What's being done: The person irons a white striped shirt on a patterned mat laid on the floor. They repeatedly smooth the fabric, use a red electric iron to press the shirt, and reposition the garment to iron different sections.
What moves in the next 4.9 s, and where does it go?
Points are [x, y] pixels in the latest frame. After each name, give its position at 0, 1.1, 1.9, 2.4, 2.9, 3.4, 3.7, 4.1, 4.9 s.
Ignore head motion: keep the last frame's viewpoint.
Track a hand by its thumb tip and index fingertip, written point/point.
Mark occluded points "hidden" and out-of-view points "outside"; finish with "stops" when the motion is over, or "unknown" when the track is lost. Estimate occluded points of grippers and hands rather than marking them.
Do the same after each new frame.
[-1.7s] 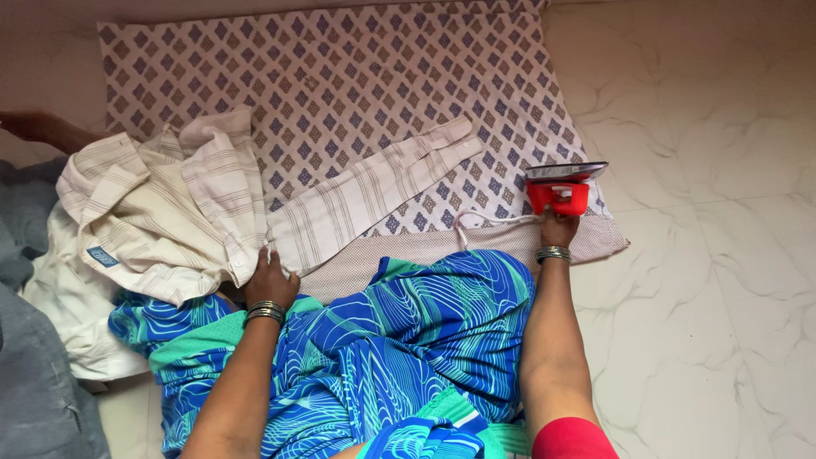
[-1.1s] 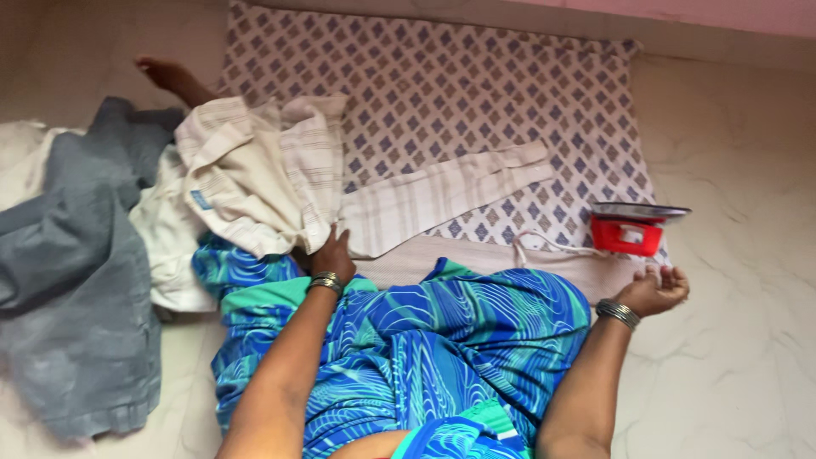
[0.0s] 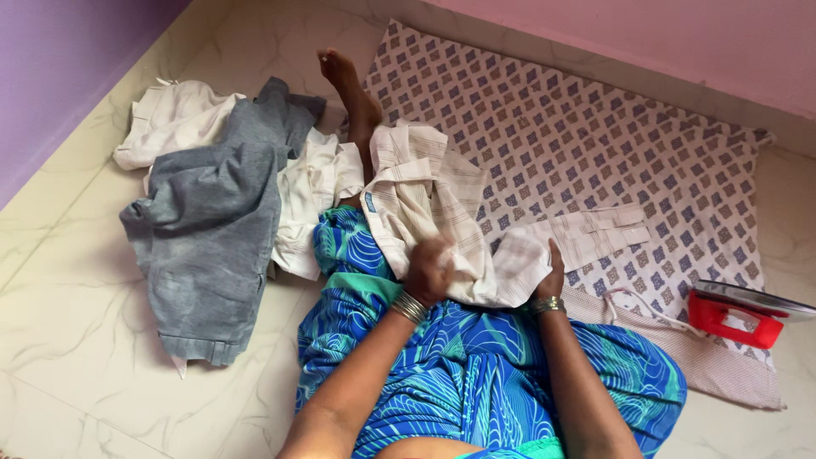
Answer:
white striped shirt: [446, 223] [459, 225] [474, 229] [469, 226] [538, 245] [526, 251] [465, 211] [429, 212] [432, 216]
left hand: [451, 259]/[450, 243] [492, 306]/[506, 297] [495, 371]/[498, 366] [504, 369]/[514, 360] [502, 365]/[519, 358] [478, 336]/[499, 320] [393, 167]/[404, 158] [378, 217]/[374, 173] [469, 297]/[474, 294]
right hand: [548, 246]/[532, 236] [539, 284]/[538, 262] [429, 268]/[433, 257] [416, 280]/[422, 274] [683, 276]/[668, 245] [624, 267]/[610, 258] [606, 261]/[602, 255] [632, 265]/[620, 252] [623, 266]/[625, 269]

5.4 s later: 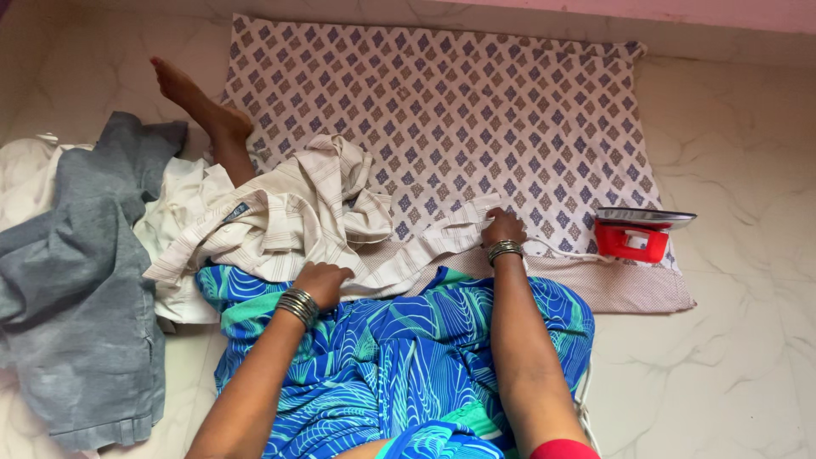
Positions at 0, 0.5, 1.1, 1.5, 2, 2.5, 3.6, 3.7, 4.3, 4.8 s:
red electric iron: [635, 235] [635, 235] [635, 235] [635, 235] [635, 235] [635, 235] [635, 235] [635, 235] [630, 223] [531, 181]
white striped shirt: [306, 227] [311, 204] [300, 219] [308, 217] [307, 227] [308, 227] [301, 225] [300, 223] [307, 219] [306, 217]
left hand: [339, 286]/[351, 276] [253, 199]/[260, 192] [376, 212]/[378, 199] [454, 229]/[457, 218] [460, 227]/[458, 220] [449, 239]/[464, 192] [449, 220]/[462, 191] [451, 217]/[466, 193] [467, 234]/[471, 191] [469, 245]/[469, 188]
right hand: [489, 234]/[490, 217] [511, 179]/[509, 177] [482, 232]/[477, 229] [469, 240]/[473, 204] [459, 231]/[470, 191] [453, 245]/[466, 190] [487, 246]/[497, 220] [527, 234]/[531, 218] [614, 238]/[630, 232] [538, 193]/[548, 182]

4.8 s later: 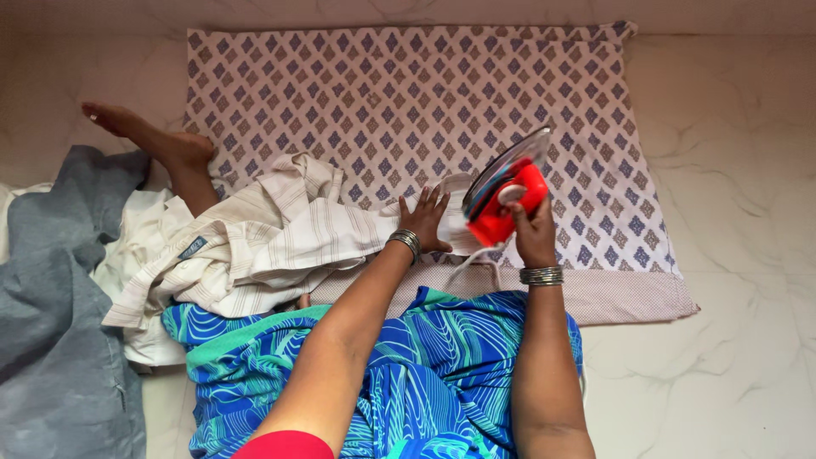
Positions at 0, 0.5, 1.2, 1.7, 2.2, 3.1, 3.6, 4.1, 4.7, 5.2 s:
red electric iron: [505, 191] [475, 211] [467, 233] [467, 224] [459, 220] [455, 225] [452, 213] [451, 218] [448, 208] [462, 218]
left hand: [449, 254]/[447, 193] [449, 257]/[441, 194] [446, 256]/[439, 197] [444, 249]/[442, 227] [448, 296]/[450, 283] [423, 282]/[422, 249] [395, 289]/[374, 245] [396, 288]/[374, 237] stops
right hand: [515, 202]/[526, 188] [485, 200]/[487, 200] [467, 213]/[472, 213] [464, 201]/[468, 203] [459, 191]/[467, 194] [458, 197]/[468, 195] [453, 182]/[465, 183] [455, 188]/[471, 188] [453, 177]/[469, 176] [468, 186]/[477, 201]

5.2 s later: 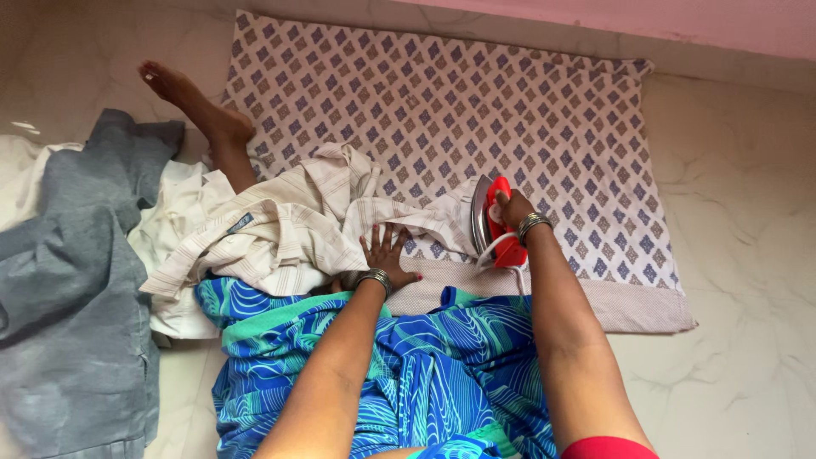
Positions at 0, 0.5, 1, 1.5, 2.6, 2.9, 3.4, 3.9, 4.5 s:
right hand: [498, 191]/[502, 207] [493, 194]/[500, 201] [489, 188]/[499, 191] [491, 190]/[498, 196] [492, 184]/[501, 190] [491, 182]/[500, 187] [495, 188]/[502, 196] [495, 183]/[504, 189] [496, 183]/[505, 188]

